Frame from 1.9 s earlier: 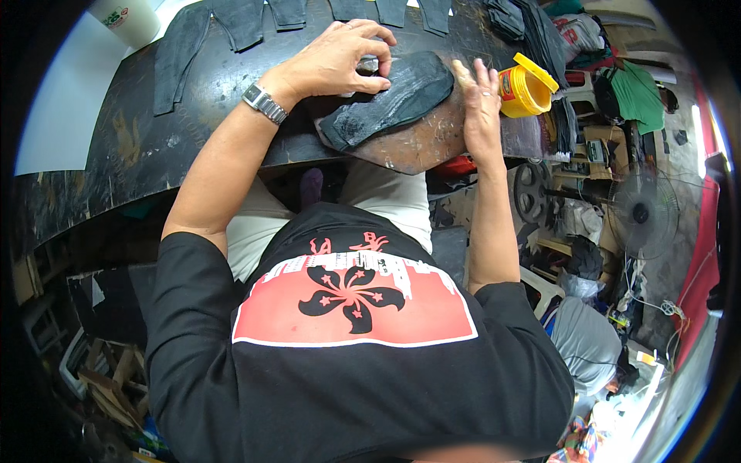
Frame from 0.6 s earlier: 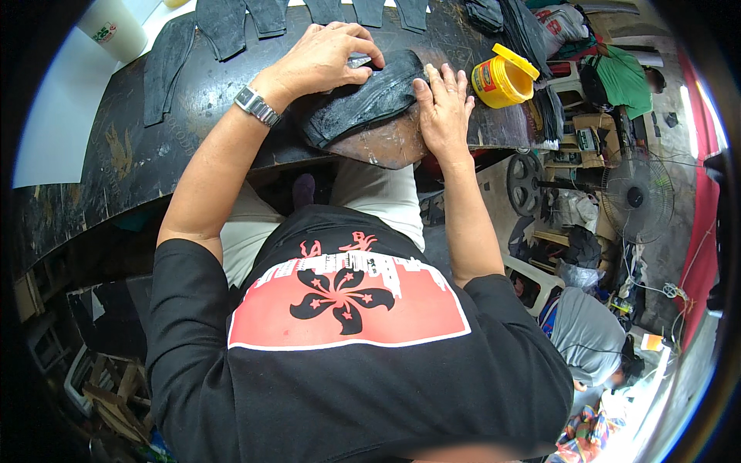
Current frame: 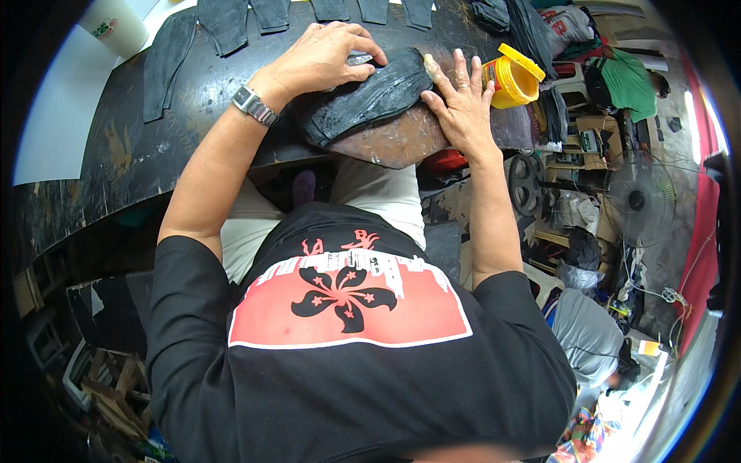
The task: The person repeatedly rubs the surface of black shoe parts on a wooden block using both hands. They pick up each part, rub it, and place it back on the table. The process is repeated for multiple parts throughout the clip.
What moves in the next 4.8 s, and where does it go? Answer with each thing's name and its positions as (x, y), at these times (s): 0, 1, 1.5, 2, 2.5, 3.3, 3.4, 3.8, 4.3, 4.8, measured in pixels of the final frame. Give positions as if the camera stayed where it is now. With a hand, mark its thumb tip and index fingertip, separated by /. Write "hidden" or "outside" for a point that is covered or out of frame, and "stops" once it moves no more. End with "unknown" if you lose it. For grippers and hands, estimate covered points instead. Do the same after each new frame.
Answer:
black leather shoe piece: (370, 96) (370, 96) (377, 97) (382, 95) (329, 3) outside outside stops
left hand: (368, 69)/(375, 58) (387, 58)/(414, 42) (390, 60)/(415, 45) (398, 63)/(427, 49) outside outside outside (327, 126)/(349, 65) (316, 143)/(331, 110) (307, 147)/(334, 113)
right hand: (417, 96)/(424, 63) (328, 170)/(323, 122) (496, 94)/(500, 62) (485, 92)/(498, 59) (444, 103)/(454, 52) (447, 114)/(451, 59) (447, 114)/(452, 59) (475, 101)/(480, 84) (532, 71)/(527, 89) (455, 100)/(465, 68)

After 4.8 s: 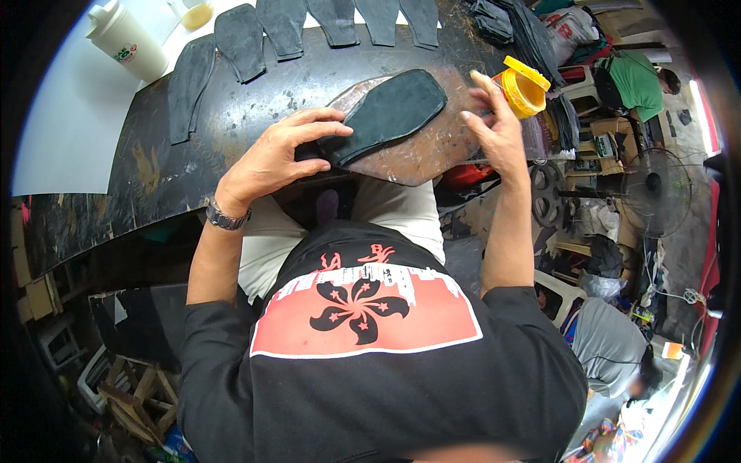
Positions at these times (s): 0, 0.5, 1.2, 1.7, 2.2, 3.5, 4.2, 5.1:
left hand: (326, 168)/(350, 135) (340, 159)/(356, 132) (345, 163)/(356, 137) (347, 166)/(360, 134) (343, 166)/(347, 147) (364, 78)/(384, 83) (372, 81)/(389, 84) (370, 84)/(386, 91)
right hand: (465, 116)/(473, 84) (436, 102)/(453, 67) (427, 93)/(426, 70) (407, 112)/(425, 79) (388, 117)/(395, 71) (348, 171)/(345, 120) (350, 180)/(333, 141) (412, 129)/(443, 89)

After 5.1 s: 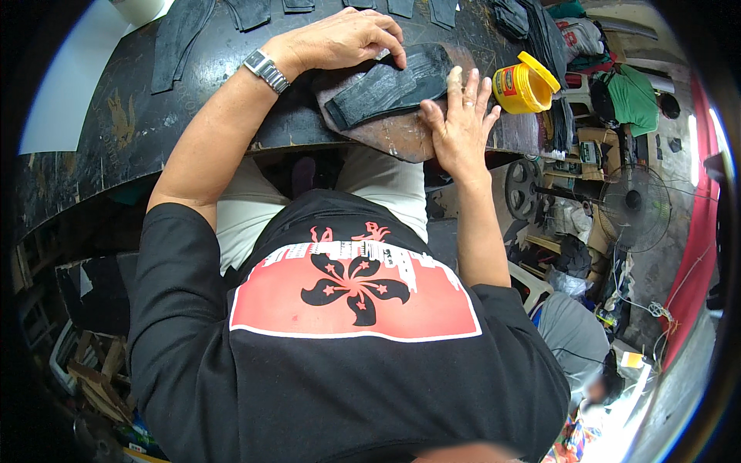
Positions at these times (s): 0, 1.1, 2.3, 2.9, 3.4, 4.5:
black leather shoe piece: (391, 84) (391, 84) (391, 84) (387, 86) (400, 76) outside
left hand: (379, 51)/(395, 61) (388, 63)/(395, 64) (402, 71)/(390, 59) (403, 63)/(407, 33) (416, 57)/(420, 43) outside
right hand: (416, 104)/(452, 70) (358, 157)/(381, 96) (431, 93)/(459, 73) (406, 74)/(438, 43) (451, 67)/(470, 31) (456, 72)/(501, 58)

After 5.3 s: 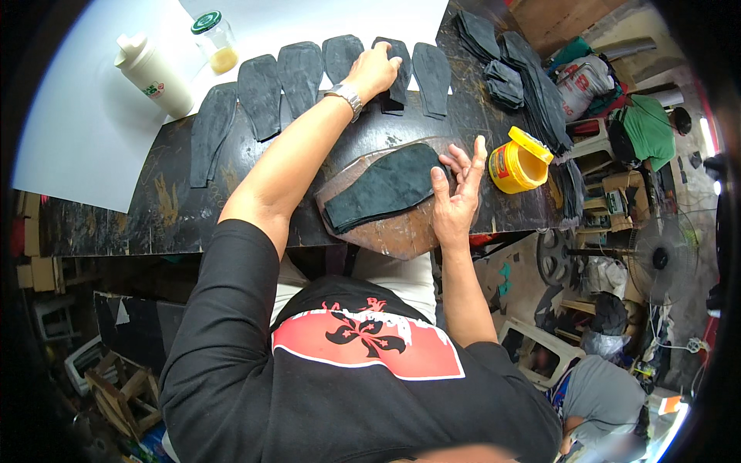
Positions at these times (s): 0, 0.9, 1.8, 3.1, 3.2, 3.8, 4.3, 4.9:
black leather shoe piece: (397, 79) (368, 106) stops
left hand: (398, 61)/(384, 45) (376, 218)/(396, 151) (370, 200)/(388, 138) (341, 212)/(364, 172) (341, 208)/(365, 160) (350, 164)/(359, 164) (352, 179)/(363, 180) (373, 178)/(387, 171)
right hand: (431, 168)/(480, 138) (443, 160)/(486, 135) (545, 159)/(545, 175) (372, 222)/(370, 178) (361, 235)/(358, 188) (339, 246)/(335, 199) (346, 244)/(341, 210) (437, 190)/(456, 157)

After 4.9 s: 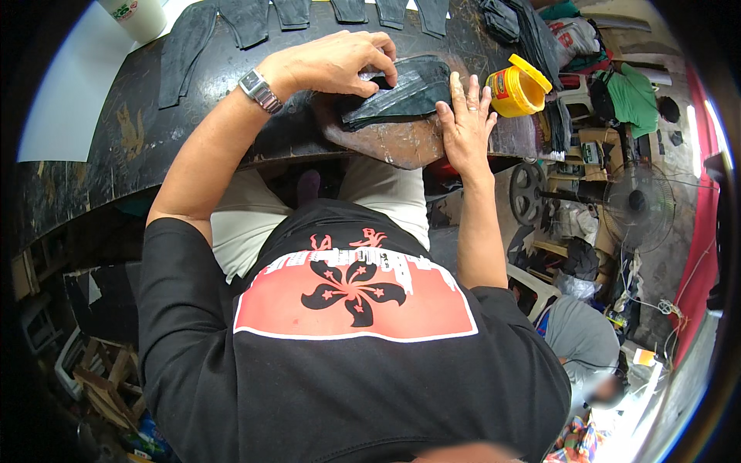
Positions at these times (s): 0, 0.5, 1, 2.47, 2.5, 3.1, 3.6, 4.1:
left hand: (370, 87)/(385, 82) (368, 89)/(383, 79) (369, 89)/(382, 79) (366, 85)/(375, 79) (366, 86)/(375, 80) (366, 83)/(373, 76) (366, 84)/(373, 77) (370, 79)/(380, 61)
right hand: (434, 106)/(453, 77) (399, 132)/(439, 93) (432, 109)/(457, 86) (367, 158)/(376, 111) (359, 170)/(362, 121) (410, 130)/(434, 96) (445, 108)/(477, 84) (396, 96)/(434, 62)

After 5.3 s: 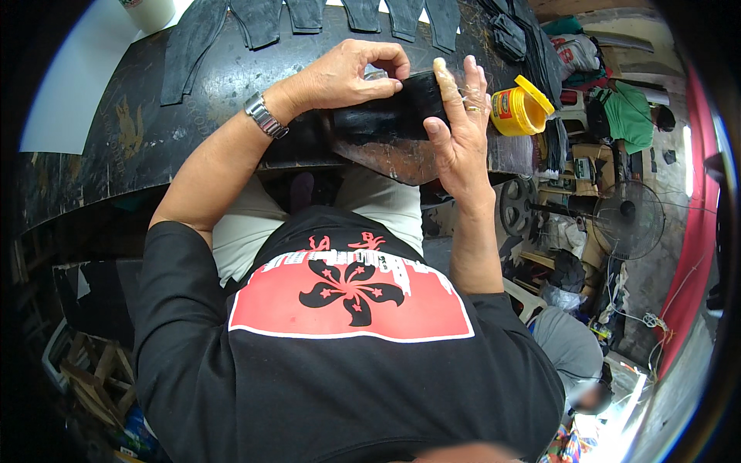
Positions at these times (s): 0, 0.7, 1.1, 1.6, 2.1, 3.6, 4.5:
black leather shoe piece: (394, 110) (324, 12) (398, 3) outside (402, 9) stops
left hand: (397, 85)/(399, 78) outside outside outside outside (390, 129)/(390, 104) (362, 147)/(366, 131)
right hand: (414, 125)/(443, 63) (437, 109)/(503, 91) (444, 114)/(499, 96) (439, 119)/(488, 95) (442, 119)/(486, 96) (526, 114)/(514, 140) unknown

